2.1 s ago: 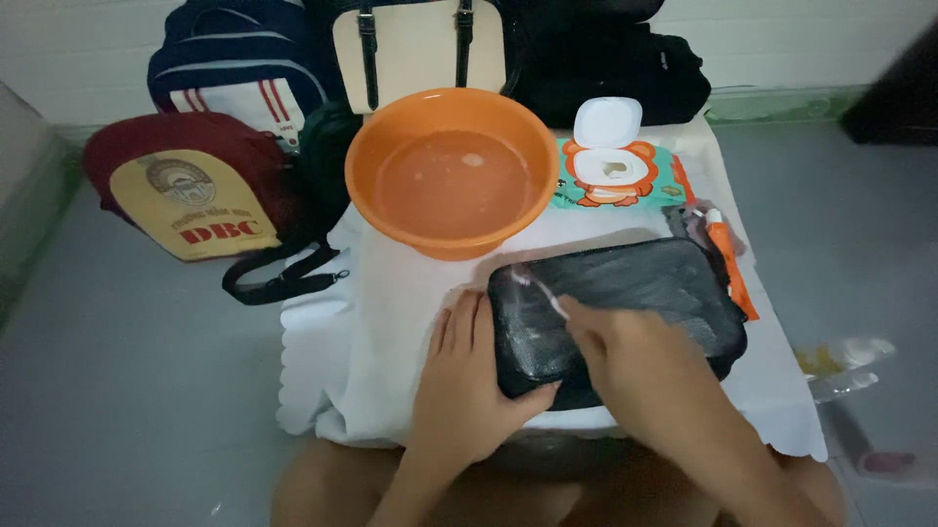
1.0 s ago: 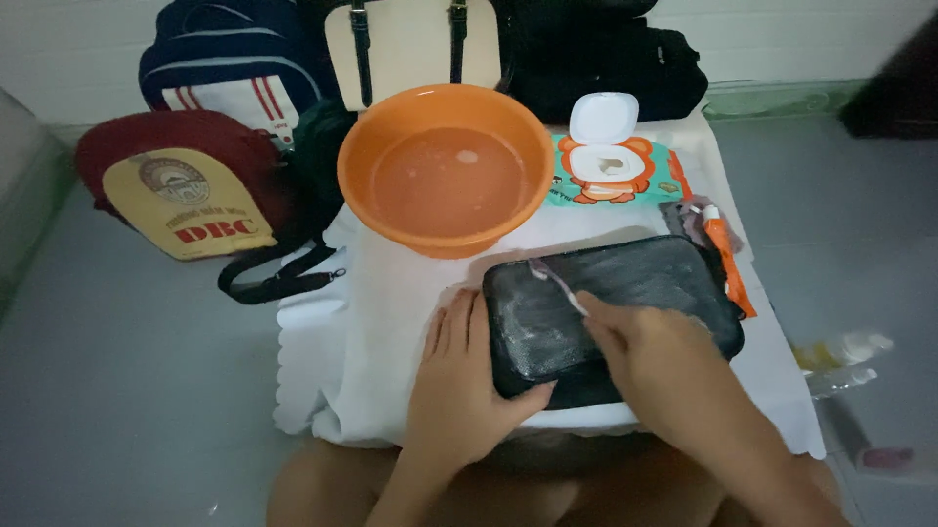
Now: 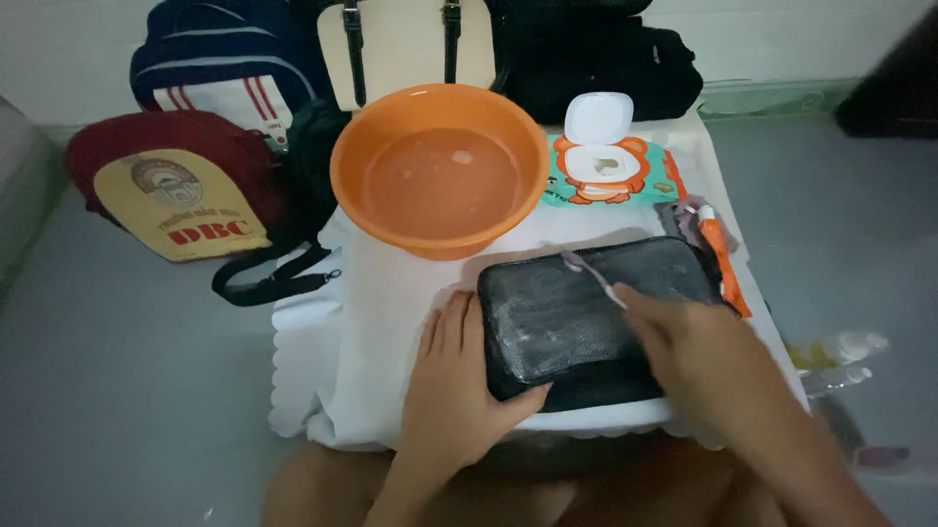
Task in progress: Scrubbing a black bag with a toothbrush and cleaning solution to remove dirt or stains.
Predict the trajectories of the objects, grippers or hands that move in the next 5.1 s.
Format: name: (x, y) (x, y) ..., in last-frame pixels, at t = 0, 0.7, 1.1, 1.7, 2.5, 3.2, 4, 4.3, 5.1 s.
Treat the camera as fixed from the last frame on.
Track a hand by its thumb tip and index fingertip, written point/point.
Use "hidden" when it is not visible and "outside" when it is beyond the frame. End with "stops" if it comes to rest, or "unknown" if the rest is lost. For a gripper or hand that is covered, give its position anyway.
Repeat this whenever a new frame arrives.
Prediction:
pink and white toothbrush: (614, 296) (713, 339) (573, 387) (491, 373) (491, 387) (471, 366) (493, 382) (460, 335) (458, 299)
left hand: (545, 388)/(481, 297) (548, 392)/(481, 303) (599, 461)/(582, 420) (480, 403)/(490, 365) (439, 441)/(476, 391) (422, 414)/(458, 358) (449, 407)/(477, 374) (428, 386)/(455, 345) (432, 332)/(451, 302)
right hand: (638, 334)/(614, 304) (728, 382)/(706, 363) (596, 454)/(586, 419) (606, 410)/(610, 368) (584, 400)/(586, 374) stops

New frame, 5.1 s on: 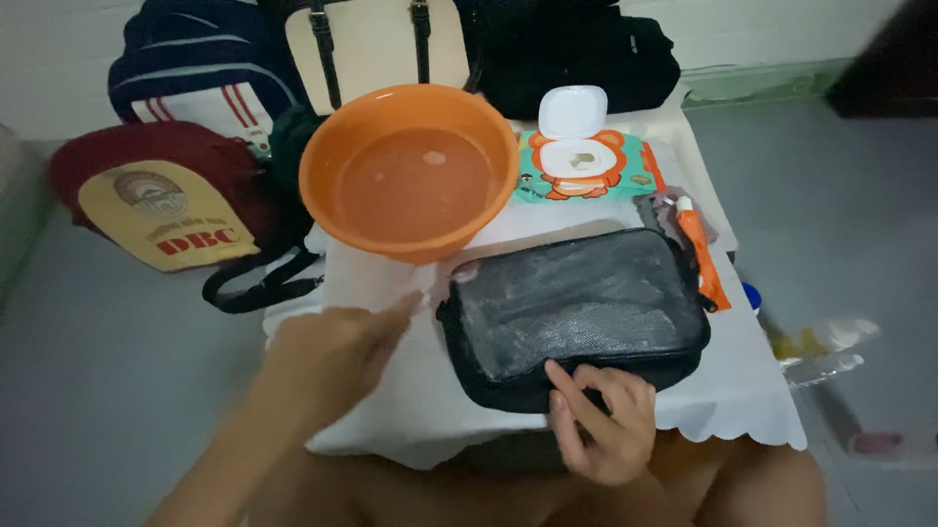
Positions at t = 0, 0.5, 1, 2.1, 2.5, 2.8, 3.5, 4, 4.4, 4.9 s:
pink and white toothbrush: (421, 300) (432, 301) (445, 320) (475, 385) (493, 389) (488, 387) (506, 379) (495, 353) (482, 335) (494, 362)
left hand: (394, 334)/(415, 303) (403, 334)/(423, 299) (411, 350)/(438, 311) (454, 464)/(470, 385) (456, 438)/(482, 381) (443, 434)/(476, 379) (463, 418)/(495, 359) (447, 393)/(487, 337) (443, 376)/(483, 336) (449, 413)/(485, 354)
right hand: (555, 395)/(549, 372) (555, 395)/(549, 371) (554, 396)/(549, 371) (541, 408)/(561, 373) stops

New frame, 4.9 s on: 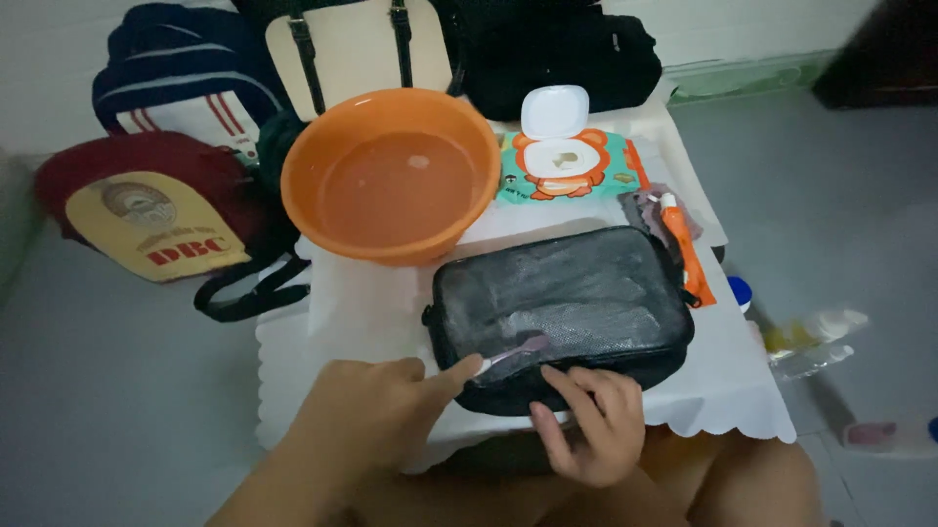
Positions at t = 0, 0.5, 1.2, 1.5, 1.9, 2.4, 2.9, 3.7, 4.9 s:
pink and white toothbrush: (481, 366) (463, 355) (466, 343) (451, 319) (448, 308) (450, 324) (460, 311) (474, 313) (488, 367)
left hand: (436, 419)/(471, 358) (427, 381)/(456, 357) (426, 354)/(455, 335) (416, 343)/(445, 315) (410, 335)/(437, 302) (408, 340)/(440, 309) (427, 329)/(450, 298) (436, 331)/(467, 303) (450, 398)/(478, 345)
right hand: (531, 408)/(547, 370) (516, 417)/(542, 364) stops

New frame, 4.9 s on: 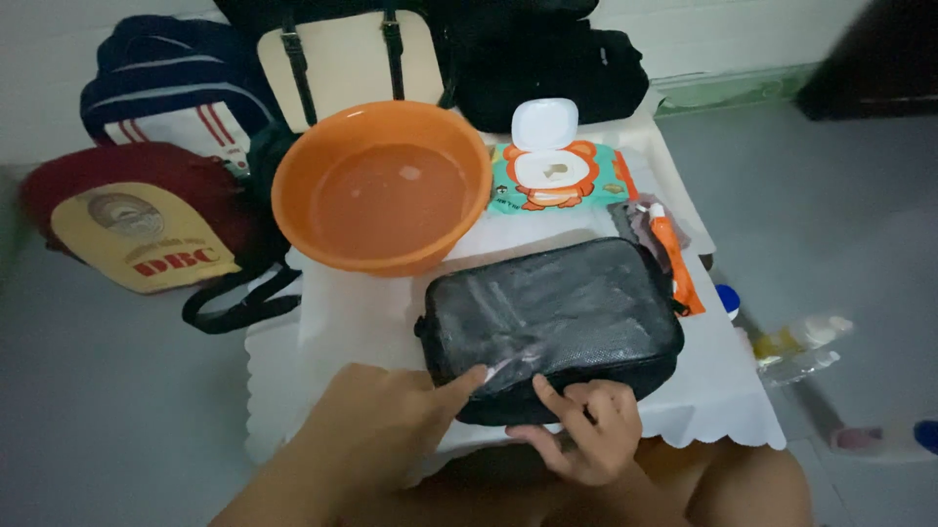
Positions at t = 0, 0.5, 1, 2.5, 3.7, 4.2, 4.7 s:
pink and white toothbrush: (484, 375) (498, 379) (493, 331) (529, 314) (537, 272) (550, 264) (573, 263)
left hand: (445, 407)/(473, 353) (453, 418)/(480, 367) (447, 346)/(477, 306) (481, 331)/(521, 291) (507, 299)/(530, 269) (523, 297)/(547, 261) (550, 292)/(579, 262)

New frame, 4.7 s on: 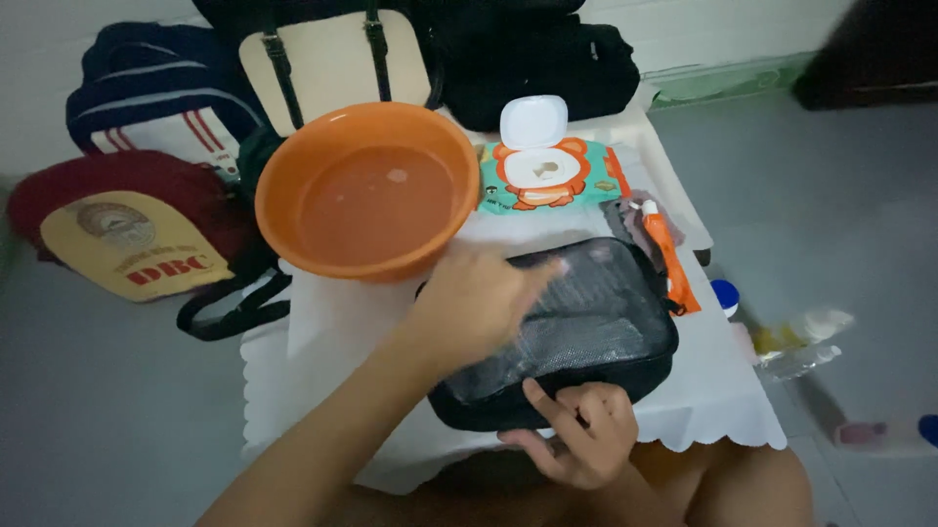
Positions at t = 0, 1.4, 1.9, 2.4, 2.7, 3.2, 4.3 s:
pink and white toothbrush: (560, 266) (588, 285) (595, 312) (598, 360) (587, 319) (552, 311) (488, 346)
left hand: (538, 296)/(566, 265) (543, 347)/(593, 277) (545, 358)/(598, 306) (554, 383)/(594, 353) (537, 366)/(583, 316) (518, 351)/(556, 309) (439, 370)/(483, 330)

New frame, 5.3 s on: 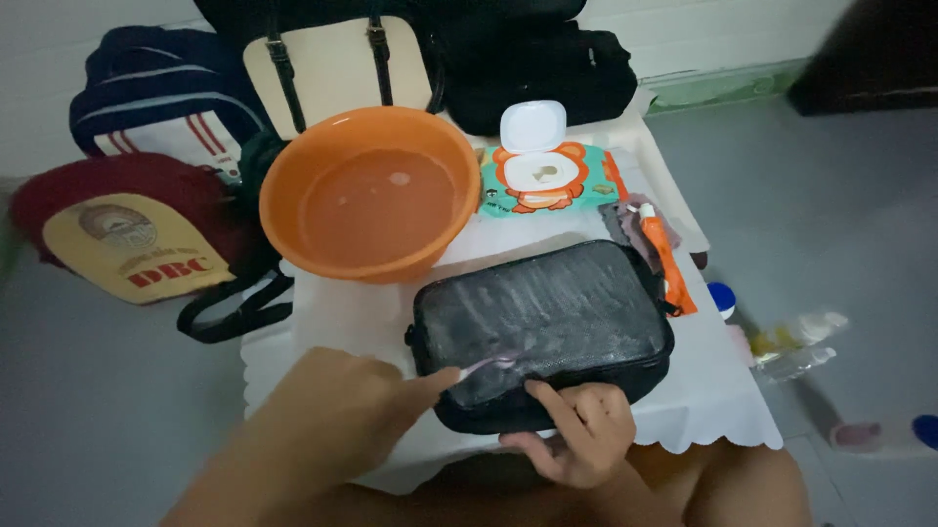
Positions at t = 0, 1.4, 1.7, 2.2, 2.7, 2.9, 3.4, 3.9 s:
pink and white toothbrush: (459, 375) (438, 362) (440, 362) (454, 393) (475, 384) (458, 345) (463, 345) (477, 339)
left hand: (421, 406)/(454, 377) (395, 402)/(427, 363) (397, 401)/(435, 364) (416, 434)/(447, 392) (428, 420)/(459, 370) (423, 380)/(457, 347) (434, 357)/(445, 359) (441, 351)/(464, 337)

